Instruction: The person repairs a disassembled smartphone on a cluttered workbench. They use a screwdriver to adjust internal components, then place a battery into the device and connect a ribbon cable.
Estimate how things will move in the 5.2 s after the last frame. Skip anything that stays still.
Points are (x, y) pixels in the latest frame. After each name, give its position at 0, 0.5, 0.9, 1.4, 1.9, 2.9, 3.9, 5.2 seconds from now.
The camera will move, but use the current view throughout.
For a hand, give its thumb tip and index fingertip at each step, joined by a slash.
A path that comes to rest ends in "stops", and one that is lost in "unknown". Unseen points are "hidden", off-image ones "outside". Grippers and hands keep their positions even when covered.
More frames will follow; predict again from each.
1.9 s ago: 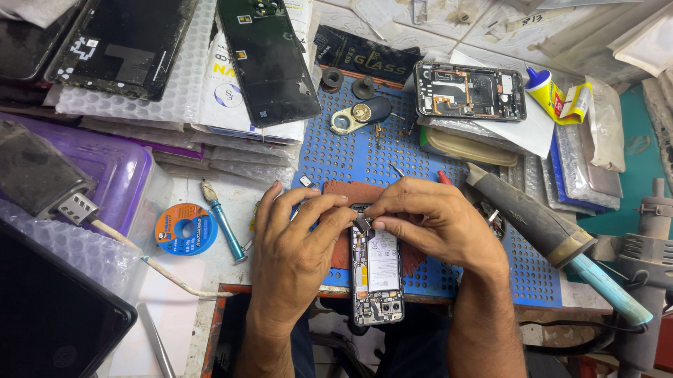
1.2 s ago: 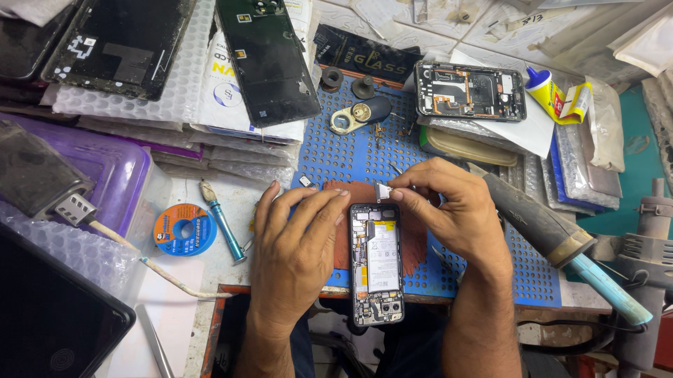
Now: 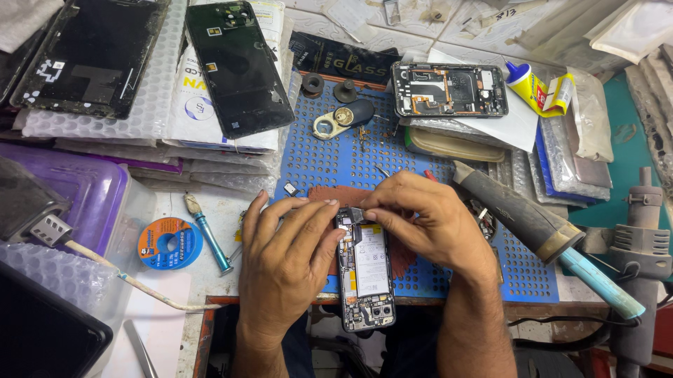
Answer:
small silver metal cover plate: (355, 215) (360, 206) (349, 222) (349, 227) (350, 232) (347, 219) (361, 223) (349, 216)
left hand: (342, 234)/(333, 203) (340, 234)/(333, 205) (341, 237)/(338, 210) (336, 236)/(335, 222) (336, 238)/(338, 224) (332, 229)/(337, 211) (323, 224)/(321, 204) (334, 231)/(334, 211)
right hand: (370, 218)/(369, 206) (376, 209)/(372, 198) (368, 226)/(361, 216) (372, 218)/(360, 203) (367, 234)/(357, 212) (374, 205)/(370, 192) (369, 222)/(371, 211) (363, 213)/(365, 201)

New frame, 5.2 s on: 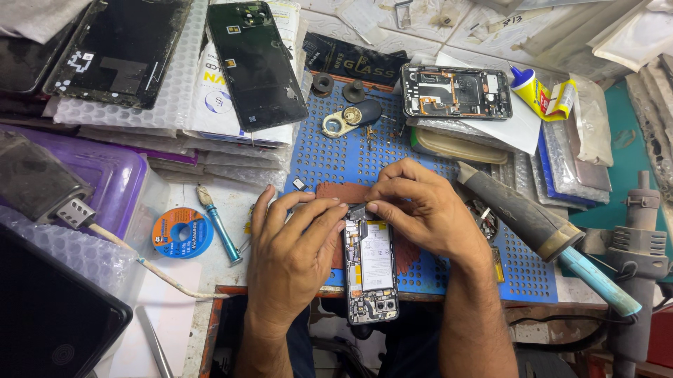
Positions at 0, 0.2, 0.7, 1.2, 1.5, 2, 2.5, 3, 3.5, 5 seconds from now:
small silver metal cover plate: (357, 212) (355, 213) (358, 213) (370, 187) (365, 184) (366, 187) (362, 189) (339, 240) (310, 224) hidden
left hand: (343, 227)/(344, 207) (343, 228)/(343, 207) (332, 228)/(334, 213) (323, 228)/(323, 213) (232, 247)/(223, 232) (181, 281)/(175, 260) (199, 270)/(200, 254) (200, 266)/(203, 248) (165, 309)/(173, 261) (217, 262)/(214, 239)
right hand: (371, 210)/(373, 198) (370, 214)/(371, 206) (370, 217)/(375, 204) (384, 186)/(390, 177) (382, 185)/(387, 176) (381, 185)/(387, 175) (378, 189)/(383, 182) (352, 242)/(352, 226) (326, 226)/(328, 210) (321, 242)/(317, 229)

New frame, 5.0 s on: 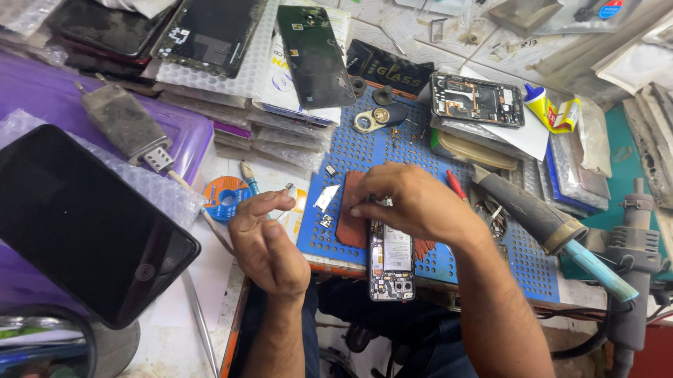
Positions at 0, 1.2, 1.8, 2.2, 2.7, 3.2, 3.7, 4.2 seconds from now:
left hand: (274, 218)/(272, 199) (393, 228)/(387, 190) (391, 229)/(388, 189) (392, 229)/(386, 187) (393, 231)/(392, 189) (393, 230)/(393, 192) (393, 230)/(400, 204) (393, 229)/(398, 205)
right hand: (358, 217)/(354, 206) (398, 192)/(388, 186) (402, 192)/(392, 177) (401, 197)/(389, 178) (403, 201)/(386, 176) (401, 199)/(389, 175) (405, 176)/(398, 147) (407, 197)/(395, 176)

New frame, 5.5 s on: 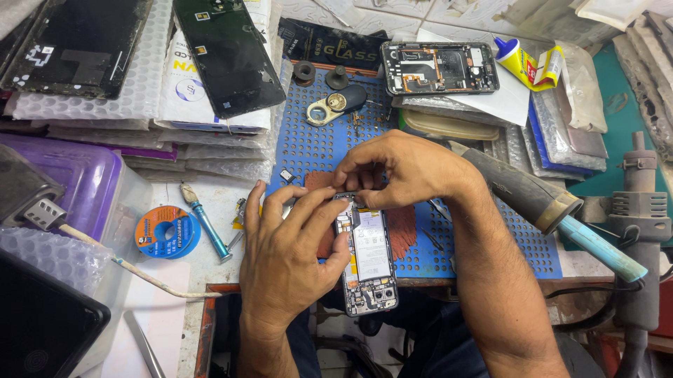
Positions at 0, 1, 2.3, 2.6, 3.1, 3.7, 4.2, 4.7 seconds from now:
right hand: (359, 201)/(340, 185) (356, 201)/(352, 194) (352, 196)/(344, 187) (352, 195)/(343, 187) (367, 138)/(356, 130) (429, 94)/(429, 86) (472, 101)/(481, 89) (470, 171)/(480, 156)

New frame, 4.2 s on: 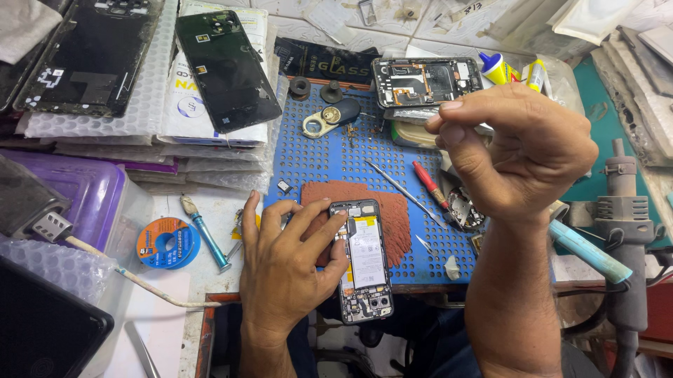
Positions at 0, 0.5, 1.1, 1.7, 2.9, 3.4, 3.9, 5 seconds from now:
left hand: (341, 242)/(343, 217) (342, 243)/(343, 216) (250, 282)/(198, 246) (189, 311)/(159, 273) (200, 270)/(184, 256) (238, 250)/(232, 232) (253, 257)/(253, 238) (256, 245)/(245, 235)
right hand: (449, 111)/(456, 100) (452, 176)/(461, 161) (413, 216)/(413, 202) (397, 231)/(399, 216) (316, 253)/(305, 238) (298, 241)/(291, 226) (275, 270)/(274, 240) (284, 263)/(276, 229)

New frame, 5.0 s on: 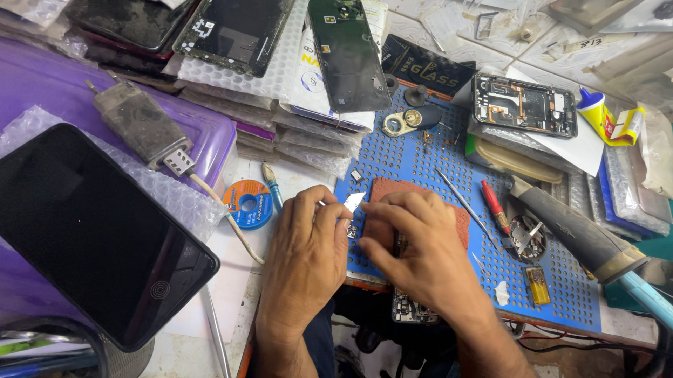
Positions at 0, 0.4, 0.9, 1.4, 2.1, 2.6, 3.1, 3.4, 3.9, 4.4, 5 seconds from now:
tiny black and silver phone component: (352, 231) (352, 231) (352, 231) (352, 231) (352, 228) (367, 218) stops
left hand: (348, 222)/(340, 210) (373, 227)/(370, 218) (379, 227)/(382, 217) (355, 242)/(345, 221) (361, 240)/(353, 222) (373, 227)/(369, 203) (378, 230)/(373, 208) stops
right hand: (367, 246)/(367, 213) (432, 216)/(439, 194) (434, 224)/(441, 204) (396, 236)/(392, 219) (381, 229)/(381, 213) (392, 220)/(388, 206) (385, 222)/(385, 208) (384, 221)/(385, 208) (389, 218)/(388, 206) (387, 222)/(386, 206) (385, 223)/(385, 207)

